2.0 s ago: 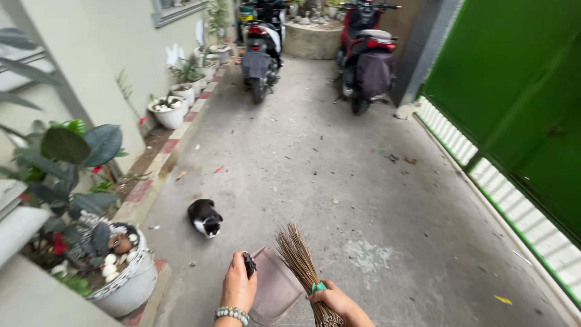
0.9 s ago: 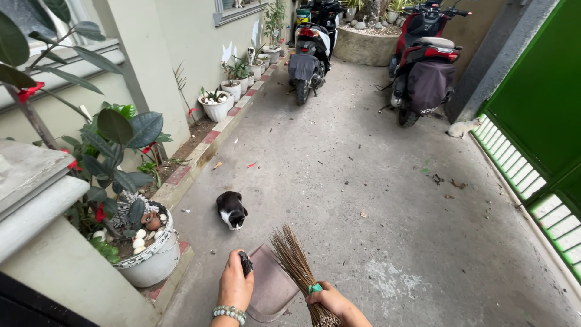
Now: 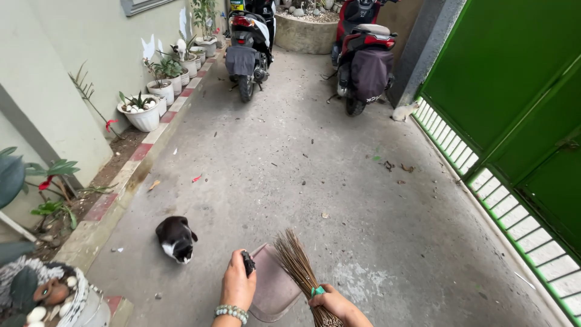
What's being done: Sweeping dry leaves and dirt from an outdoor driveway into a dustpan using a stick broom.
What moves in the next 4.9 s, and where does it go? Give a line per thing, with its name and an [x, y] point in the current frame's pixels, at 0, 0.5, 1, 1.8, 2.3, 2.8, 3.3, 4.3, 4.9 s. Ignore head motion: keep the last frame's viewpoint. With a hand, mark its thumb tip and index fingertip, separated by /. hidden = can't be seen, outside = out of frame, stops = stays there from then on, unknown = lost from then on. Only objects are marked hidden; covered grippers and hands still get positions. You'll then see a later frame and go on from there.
stick broom with green tie: [306, 275] [295, 210] [305, 167] [306, 119] [307, 95] [313, 77] [316, 62] [315, 38] [316, 27]
pink dustpan with long black handle: [271, 282] [267, 201] [282, 155] [289, 106] [292, 81] [300, 65] [302, 47] [305, 31] [305, 21]
left hand: [251, 274]/[244, 253] [254, 196]/[252, 180] [270, 151]/[265, 139] [280, 104]/[277, 94] [285, 81]/[283, 73] [293, 64]/[291, 58] [296, 46]/[295, 39] [300, 27]/[297, 23] [301, 19]/[300, 16]
right hand: [314, 303]/[316, 290] [297, 226]/[301, 223] [310, 176]/[312, 178] [309, 124]/[309, 127] [310, 97]/[310, 101] [316, 79]/[317, 83] [317, 63]/[319, 68] [316, 38]/[318, 43] [316, 26]/[317, 30]

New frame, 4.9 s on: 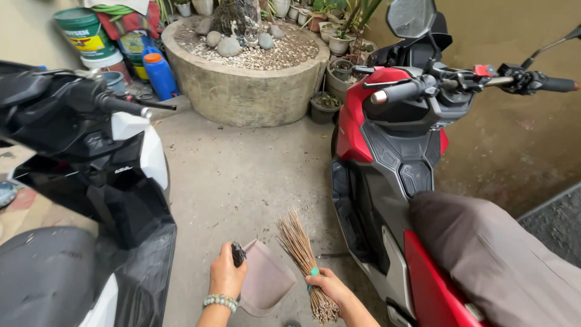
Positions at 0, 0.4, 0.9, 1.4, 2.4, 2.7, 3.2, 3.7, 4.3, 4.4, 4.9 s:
stick broom with green tie: [308, 263] [307, 180] [297, 138] [299, 101] [344, 79] [352, 87] [372, 103] [393, 148] [376, 116] [376, 111] [377, 125]
pink dustpan with long black handle: [263, 278] [274, 193] [267, 139] [269, 97] [319, 67] [334, 69] [359, 82] [382, 95] [394, 98] stops
brown dry leaf: hidden hidden hidden hidden [397, 186] [397, 186] [397, 186] [387, 167] [377, 149] [376, 147] [366, 141]
left hand: [241, 264]/[234, 248] [256, 180]/[248, 168] [254, 130]/[248, 121] [260, 93]/[260, 86] [309, 68]/[312, 63] [323, 70]/[325, 66] [347, 83]/[349, 80] [371, 94]/[373, 92] [382, 97]/[389, 95] [382, 97]/[388, 96] [377, 97]/[384, 96]
right hand: [311, 279]/[314, 274] [309, 182]/[316, 188] [298, 143]/[296, 148] [298, 104]/[296, 109] [342, 79]/[339, 83] [350, 86]/[347, 92] [370, 102]/[367, 105] [388, 143]/[386, 150] [370, 110]/[372, 120] [370, 105]/[372, 115] [370, 117]/[371, 127]

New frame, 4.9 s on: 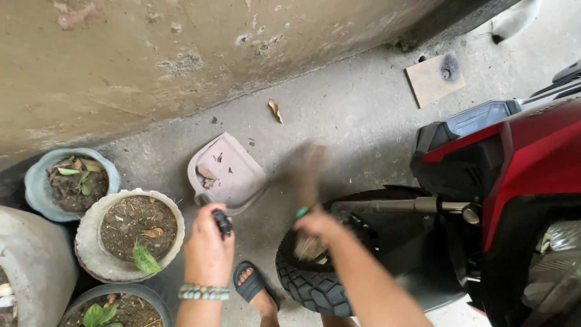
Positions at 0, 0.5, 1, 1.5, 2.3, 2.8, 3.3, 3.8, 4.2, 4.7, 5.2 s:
stick broom with green tie: [310, 200] [340, 205] [311, 201] [275, 213] [271, 203] [339, 154] [308, 174] [271, 207] [333, 145] [275, 189] [252, 210]
pink dustpan with long black handle: [226, 174] [221, 175] [223, 173] [215, 172] [204, 158] [206, 158] [201, 154] [190, 181] [191, 177] [186, 187] [184, 206]
brown dry leaf: [206, 173] [205, 170] [207, 168] [201, 169] [191, 159] [193, 159] [193, 157] [190, 178] [187, 171] [189, 182] hidden
left hand: [229, 228]/[218, 204] [224, 231]/[216, 206] [216, 229]/[208, 203] [219, 226]/[212, 201] [216, 198]/[207, 185] [208, 208]/[194, 178] [199, 205]/[185, 192] [214, 228]/[198, 215] [210, 223]/[193, 211] [204, 240]/[186, 234] [229, 249]/[202, 228]
right hand: [297, 228]/[309, 212] [330, 215]/[331, 218] [312, 227]/[316, 211] [278, 246]/[279, 224] [279, 242]/[286, 210] [330, 167]/[330, 168] [324, 216]/[319, 178] [301, 243]/[289, 208] [322, 162]/[329, 160] [302, 225]/[295, 188] [294, 239]/[272, 206]

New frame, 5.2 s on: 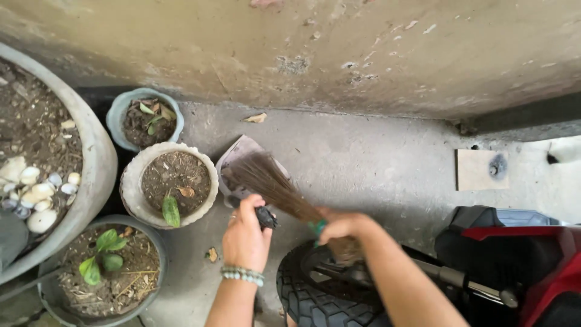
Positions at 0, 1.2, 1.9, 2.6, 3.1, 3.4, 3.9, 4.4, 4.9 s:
stick broom with green tie: [295, 205] [301, 197] [312, 205] [303, 208] [245, 162] [291, 176] [290, 210] [294, 223] [314, 215]
pink dustpan with long black handle: [249, 173] [237, 197] [240, 208] [231, 235] [234, 219] [234, 221] [233, 238] [231, 239] [223, 263]
curled yellowish dry leaf: [256, 118] [256, 118] [234, 199] [232, 211] [245, 197] [246, 195] [245, 214] [236, 213] [226, 239]
brown dry leaf: hidden hidden hidden [219, 252] [231, 233] [231, 233] [230, 248] [227, 253] [217, 281]
left hand: [267, 228]/[256, 197] [270, 230]/[252, 225] [273, 242]/[253, 237] [259, 273]/[239, 271] [267, 254]/[246, 252] [264, 249]/[245, 252] [272, 265]/[253, 264] [271, 267]/[254, 262] [246, 315]/[236, 301]
right hand: [325, 246]/[312, 210] [346, 220]/[316, 190] [352, 237]/[334, 196] [337, 241]/[312, 206] [277, 185]/[261, 161] [329, 191]/[304, 168] [328, 226]/[300, 203] [325, 257]/[309, 219] [321, 252]/[324, 222]

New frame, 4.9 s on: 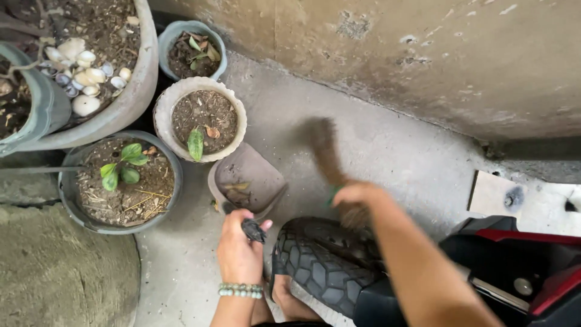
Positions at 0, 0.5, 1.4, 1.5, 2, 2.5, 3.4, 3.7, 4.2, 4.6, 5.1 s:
stick broom with green tie: [335, 173] [313, 115] [298, 156] [278, 187] [317, 193] [274, 248] [311, 202] [244, 261] [292, 202] [240, 270] [235, 273]
pink dustpan with long black handle: [246, 181] [245, 177] [220, 205] [210, 213] [189, 247] [165, 270] [172, 264] [163, 263] [167, 265] [148, 286] outside
curled yellowish dry leaf: [237, 186] [237, 184] [209, 205] [199, 215] [175, 256] [158, 282] [160, 271] [157, 271] [151, 270] [134, 305] outside
brown dry leaf: [236, 196] [229, 204] [215, 219] [205, 229] [188, 268] hidden hidden hidden hidden hidden outside
left hand: [255, 237]/[250, 218] [271, 205]/[251, 200] [232, 237]/[216, 234] [230, 253]/[213, 250] [198, 295]/[173, 294] [194, 305]/[172, 298] [203, 294]/[183, 284] [203, 289]/[181, 280] [199, 287]/[178, 279] [181, 323]/[158, 318] outside
right hand: [336, 207]/[342, 184] [337, 152]/[326, 115] [301, 192]/[311, 160] [286, 229]/[291, 195] [315, 226]/[324, 185] [288, 282]/[291, 241] [305, 225]/[318, 215] [249, 292]/[258, 249] [290, 223]/[303, 214] [258, 300]/[270, 261] [223, 284]/[223, 286]

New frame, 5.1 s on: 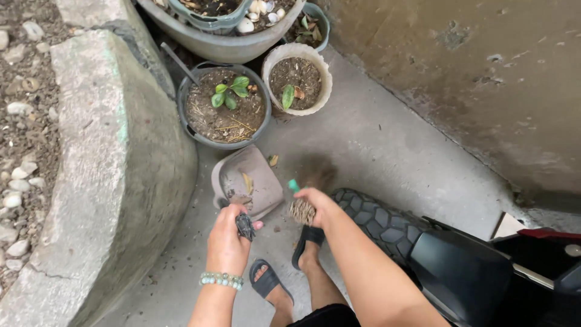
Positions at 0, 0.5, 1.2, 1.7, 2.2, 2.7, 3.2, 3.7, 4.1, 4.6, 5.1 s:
stick broom with green tie: [310, 191] [317, 190] [309, 197] [285, 250] [259, 235] [269, 216] [249, 215] [250, 238] [232, 264] [253, 262] [261, 279]
pink dustpan with long black handle: [247, 183] [216, 211] [190, 239] [184, 262] [184, 271] [165, 311] [154, 321] [154, 323] outside outside outside
curled yellowish dry leaf: [247, 183] [213, 210] [185, 245] [187, 268] [186, 279] [165, 320] outside outside outside outside outside
brown dry leaf: [241, 199] [209, 230] [190, 259] [190, 281] [182, 306] outside outside outside outside outside outside
small yellow-orange dry leaf: [273, 160] [273, 160] [273, 160] [194, 245] [200, 246] [189, 276] [187, 278] [190, 276] [189, 280] [181, 316] outside
left hand: [244, 233]/[244, 213] [227, 261]/[220, 247] [218, 283]/[201, 282] [218, 298]/[200, 296] [220, 293]/[200, 295] outside outside outside outside outside outside
right hand: [298, 197]/[295, 199] [315, 209]/[320, 199] [314, 225]/[321, 196] [312, 280]/[304, 242] [278, 262]/[269, 228] [268, 232]/[272, 219] [264, 238]/[265, 207] [277, 253]/[261, 224] [258, 292]/[246, 254] [262, 287]/[264, 265] [285, 307]/[277, 267]

